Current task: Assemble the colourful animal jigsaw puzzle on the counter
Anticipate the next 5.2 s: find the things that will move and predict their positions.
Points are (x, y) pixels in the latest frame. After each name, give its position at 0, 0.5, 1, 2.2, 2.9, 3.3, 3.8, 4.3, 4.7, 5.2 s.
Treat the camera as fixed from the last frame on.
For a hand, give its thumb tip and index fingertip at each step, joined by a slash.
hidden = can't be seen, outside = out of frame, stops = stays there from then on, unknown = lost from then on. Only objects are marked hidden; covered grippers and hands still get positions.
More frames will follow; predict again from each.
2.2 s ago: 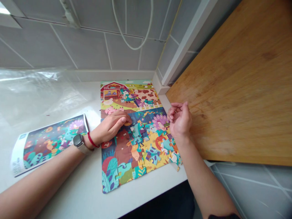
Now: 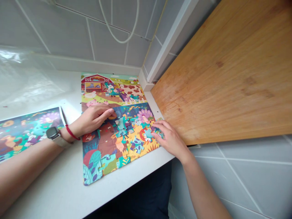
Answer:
white and teal puzzle piece: (161, 135) (156, 139) stops
blue leaf-pattern puzzle piece: (137, 146) (137, 146) (138, 148) (131, 139) (131, 137) (130, 136) (132, 138) (136, 142) (137, 145) (134, 149)
left hand: (114, 111)/(115, 119) (112, 109)/(114, 118) (119, 129)/(125, 114) (119, 128)/(124, 118) stops
right hand: (153, 133)/(150, 126) (137, 119)/(136, 117) (141, 151)/(135, 141) (131, 144)/(129, 135) (132, 143)/(126, 135) (131, 144)/(125, 139) (131, 145)/(125, 131) (135, 135)/(137, 136) (138, 138)/(138, 138) (134, 141)/(128, 138)

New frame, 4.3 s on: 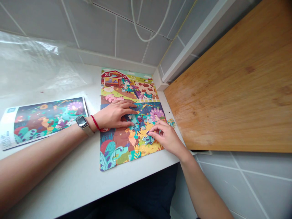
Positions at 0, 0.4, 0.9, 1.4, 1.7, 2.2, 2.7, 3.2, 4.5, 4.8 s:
blue leaf-pattern puzzle piece: (148, 139) (149, 143) (146, 146) (144, 148) (145, 148) (147, 143) (124, 157) (121, 155) stops
right hand: (148, 132)/(150, 134) (151, 136)/(150, 136) (147, 138)/(141, 135) (147, 144)/(146, 142) (148, 143)/(146, 141) (150, 136)/(149, 135) (128, 152)/(130, 150) (127, 150)/(128, 151) (123, 165)/(122, 151) (122, 163)/(122, 151)

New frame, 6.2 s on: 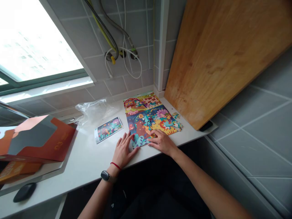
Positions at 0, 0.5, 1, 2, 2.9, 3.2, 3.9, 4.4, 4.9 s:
left hand: (137, 146)/(134, 135) (137, 146)/(134, 135) (138, 147)/(133, 133) (143, 134)/(140, 124) (146, 126)/(145, 114) (141, 126)/(142, 118) (167, 130)/(163, 121) (166, 131)/(162, 123) (161, 130)/(159, 122)
right hand: (149, 144)/(147, 141) (149, 144)/(147, 143) (158, 131)/(157, 136) (153, 137)/(158, 143) (156, 135)/(158, 142) (157, 136)/(158, 141) (176, 127)/(175, 123) (176, 127)/(174, 124) (173, 124)/(173, 117)

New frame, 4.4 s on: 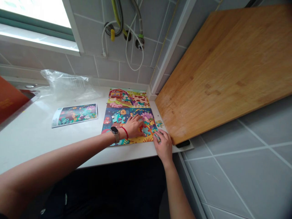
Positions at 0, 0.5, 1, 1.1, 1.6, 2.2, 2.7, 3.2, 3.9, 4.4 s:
white and teal puzzle piece: (157, 137) (158, 133) (158, 137) (158, 137) (158, 137) (159, 136) (159, 137) (145, 132) (140, 133) (139, 133)
left hand: (144, 136)/(143, 127) (139, 133)/(140, 125) (138, 132)/(139, 128) (138, 132)/(138, 128) (136, 136)/(139, 135) (136, 137)/(138, 136) (135, 142)/(141, 138) (136, 140)/(140, 138) (135, 128)/(136, 131) (127, 101)/(129, 97)
right hand: (155, 135)/(154, 132) (154, 131)/(156, 124) (155, 125)/(151, 119) (156, 124)/(150, 120) (151, 127)/(150, 119) (158, 136)/(156, 129) (158, 139)/(158, 131) (147, 137)/(145, 131) (142, 140)/(138, 133) (145, 136)/(142, 132)

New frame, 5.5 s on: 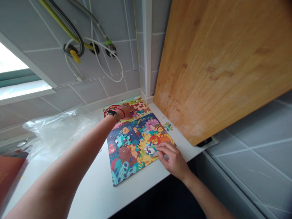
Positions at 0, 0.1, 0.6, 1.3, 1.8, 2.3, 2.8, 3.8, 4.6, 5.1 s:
purple puzzle piece: (134, 113) (134, 113) (133, 112) (151, 124) (162, 128) (162, 129) (162, 129) (159, 128) stops
left hand: (131, 117)/(134, 112) (131, 118)/(133, 112) (134, 113)/(134, 109) (148, 122)/(150, 121) (150, 132)/(156, 130) (154, 135)/(155, 127) (153, 134)/(153, 123) (141, 119)/(143, 117) (154, 154)/(153, 148) (143, 144)/(144, 141)
right hand: (160, 151)/(154, 150) (160, 151)/(155, 150) (160, 151)/(155, 150) (161, 126)/(158, 121) (160, 125)/(158, 124) (160, 127)/(158, 125) (159, 127)/(157, 125) (171, 122)/(166, 123) (174, 131)/(170, 132) (170, 137)/(166, 138)

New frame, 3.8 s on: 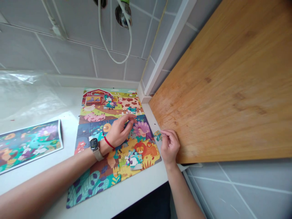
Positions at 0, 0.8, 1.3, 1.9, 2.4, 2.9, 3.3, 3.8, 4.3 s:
white and teal puzzle piece: (134, 161) hidden hidden (108, 144) (116, 146) stops
left hand: (133, 121)/(136, 119) (136, 167)/(136, 159) (127, 152)/(128, 148) (114, 140)/(119, 137) (116, 139)/(122, 138) (122, 145)/(129, 145) (120, 144)/(127, 143) (122, 143)/(127, 141) (117, 141)/(123, 140)
right hand: (165, 135)/(160, 133) (166, 145)/(160, 145) (160, 152)/(155, 151) (157, 150)/(152, 148) (155, 150)/(150, 148) (152, 151)/(148, 147) (152, 150)/(148, 147) (153, 150)/(148, 147) (150, 148)/(147, 142)

